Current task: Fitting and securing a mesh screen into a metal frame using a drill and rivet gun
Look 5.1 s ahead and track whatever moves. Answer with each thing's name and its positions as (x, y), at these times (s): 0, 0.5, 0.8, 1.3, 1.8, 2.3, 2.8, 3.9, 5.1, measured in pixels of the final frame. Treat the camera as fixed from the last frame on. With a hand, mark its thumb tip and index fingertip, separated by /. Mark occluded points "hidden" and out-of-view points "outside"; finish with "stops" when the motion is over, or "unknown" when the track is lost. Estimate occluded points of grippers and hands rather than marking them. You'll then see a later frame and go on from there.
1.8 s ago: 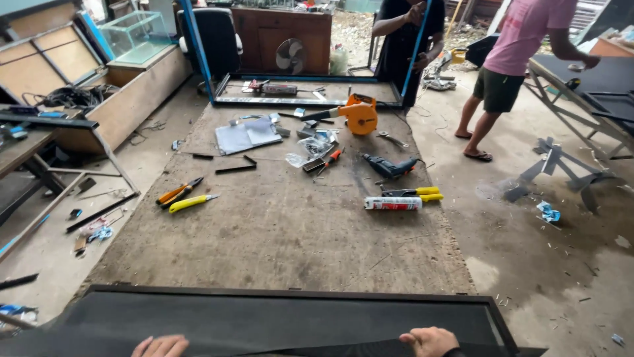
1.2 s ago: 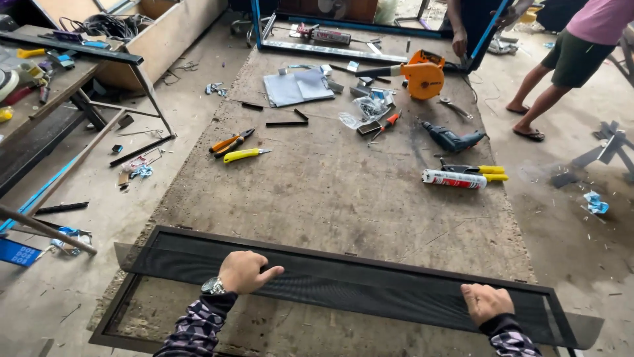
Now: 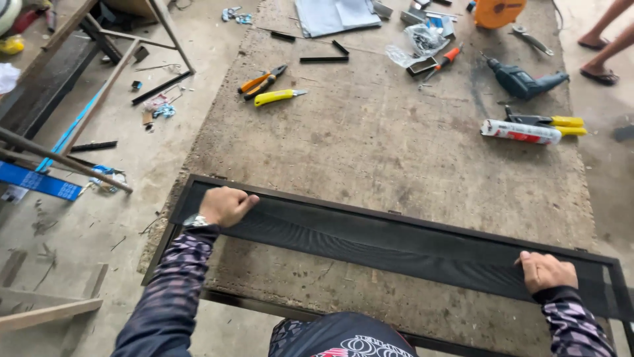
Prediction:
black mesh screen sheet: (386, 245) (387, 236) (378, 237) (370, 243) (384, 250) (412, 252) (395, 243) (402, 244) (426, 253)
left hand: (258, 198)/(237, 212) (251, 184)/(241, 192) (255, 184)/(249, 190) (337, 230)/(329, 216) (339, 221)/(327, 228) (348, 206)/(334, 214) (328, 216)/(316, 226) (339, 211)/(324, 220) (361, 243)/(336, 237)
right hand: (523, 250)/(513, 264) (587, 255)/(582, 251) (409, 258)/(424, 228) (398, 235)/(405, 243) (388, 253)/(400, 254) (505, 282)/(511, 288) (478, 236)/(483, 252) (522, 232)/(513, 228) (567, 269)/(559, 278)

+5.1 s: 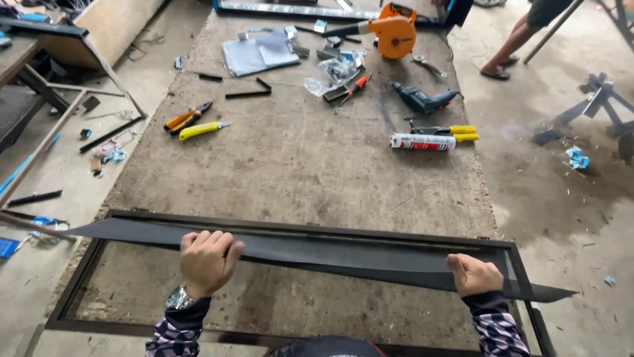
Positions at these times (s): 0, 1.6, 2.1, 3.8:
black mesh screen sheet: (322, 256) (297, 274) (298, 262) (297, 287)
left hand: (246, 250)/(231, 248) (305, 310)/(318, 303) (309, 278)/(295, 286) (300, 324)/(308, 301)
right hand: (452, 257)/(453, 267) (402, 306)/(413, 307) (405, 275)/(417, 280) (391, 327)/(398, 301)

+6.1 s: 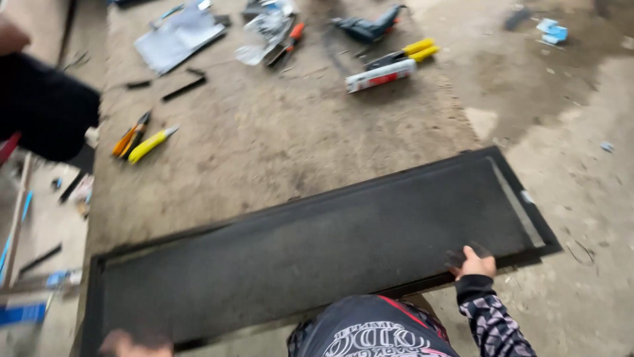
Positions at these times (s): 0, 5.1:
black mesh screen sheet: (312, 253) (301, 261)
left hand: (130, 317)/(147, 302) (138, 280)/(95, 302)
right hand: (464, 244)/(470, 244) (530, 220)/(536, 228)

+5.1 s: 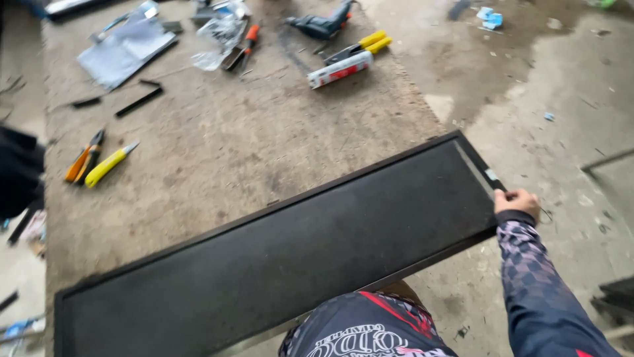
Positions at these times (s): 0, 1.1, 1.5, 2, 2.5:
black mesh screen sheet: (292, 263) (273, 265) (251, 274) (281, 272) (309, 257)
left hand: (119, 312)/(73, 345) (210, 267)/(178, 261) (105, 338)/(74, 344) (212, 320)/(188, 288) (296, 296)/(287, 259)
right hand: (499, 190)/(505, 196) (321, 255)/(319, 223) (321, 247)/(323, 216) (318, 253)/(321, 220) (325, 252)/(334, 221)

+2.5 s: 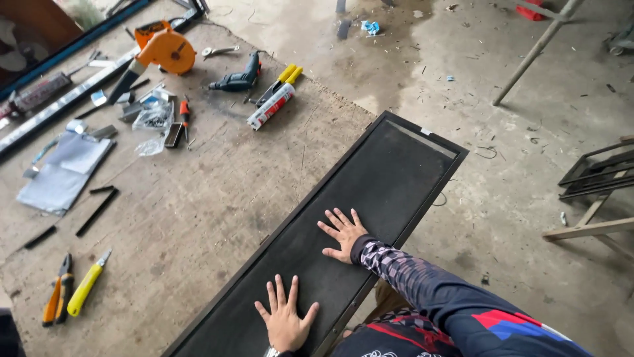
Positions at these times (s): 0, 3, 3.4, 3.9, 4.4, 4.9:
black mesh screen sheet: (312, 263) (278, 297) (288, 302) (311, 256) (317, 254) (326, 266)
left hand: (318, 303)/(295, 276) outside outside (312, 305)/(282, 286) (318, 349)/(316, 296) (331, 349)/(326, 308)
right hand: (323, 251)/(318, 222) (318, 243)/(319, 209) (294, 303)/(281, 268) (315, 280)/(300, 254) (421, 225)/(386, 214) (421, 236)/(395, 227)

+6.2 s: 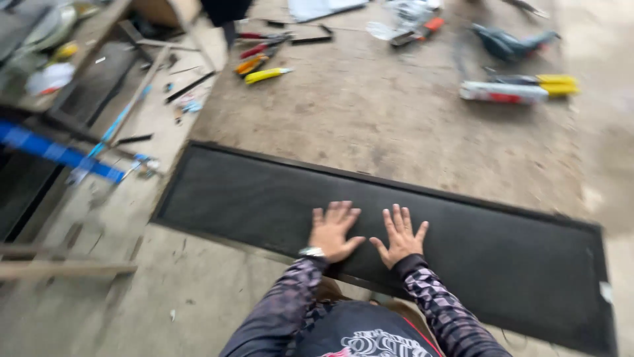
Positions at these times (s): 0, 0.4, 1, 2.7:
black mesh screen sheet: (371, 228) (334, 213) (329, 214) (418, 225)
left hand: (362, 239)/(357, 210) (273, 185)/(260, 168) (223, 163)/(202, 148) (592, 279)/(593, 248)
right hand: (372, 239)/(385, 210) (407, 228)/(426, 206) (396, 246)/(429, 236) unknown

